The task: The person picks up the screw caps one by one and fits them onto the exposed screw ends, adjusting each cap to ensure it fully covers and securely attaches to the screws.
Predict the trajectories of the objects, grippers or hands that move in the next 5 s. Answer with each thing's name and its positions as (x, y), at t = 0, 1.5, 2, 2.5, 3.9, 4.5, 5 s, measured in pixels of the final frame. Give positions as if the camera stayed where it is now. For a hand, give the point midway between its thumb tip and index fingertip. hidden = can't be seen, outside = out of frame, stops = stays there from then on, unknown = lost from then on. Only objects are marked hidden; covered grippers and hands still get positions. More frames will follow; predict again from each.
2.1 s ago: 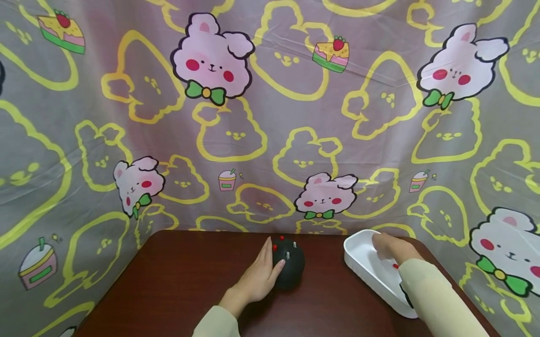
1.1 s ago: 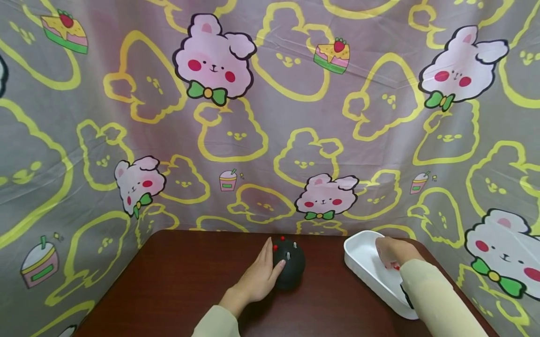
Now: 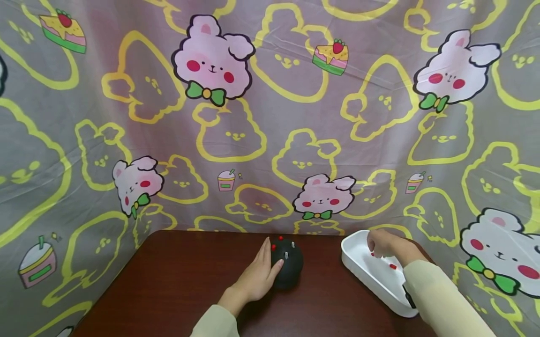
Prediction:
small red screw cap: (372, 254) hidden hidden (331, 229) (308, 231) (296, 237) (295, 240)
right hand: (377, 255) (351, 235) (340, 233) (331, 233) (305, 235) (295, 240) (291, 246)

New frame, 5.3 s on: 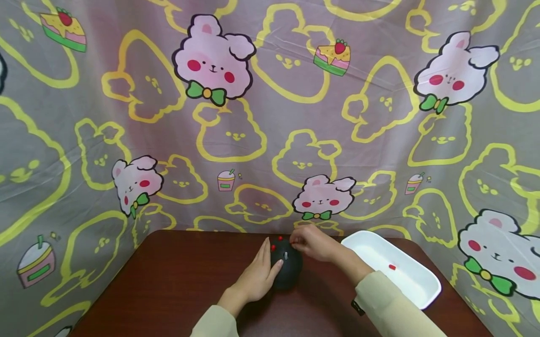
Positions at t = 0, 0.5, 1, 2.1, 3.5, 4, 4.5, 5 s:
right hand: (291, 247) (294, 250) (310, 249) (358, 245) unknown

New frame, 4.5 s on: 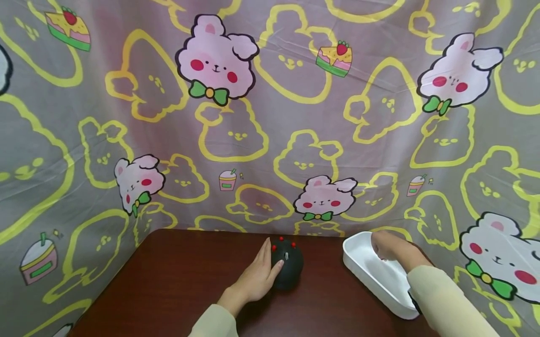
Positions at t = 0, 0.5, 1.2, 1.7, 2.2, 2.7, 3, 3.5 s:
small red screw cap: hidden hidden hidden hidden (319, 237) (303, 239) (297, 243) (288, 250)

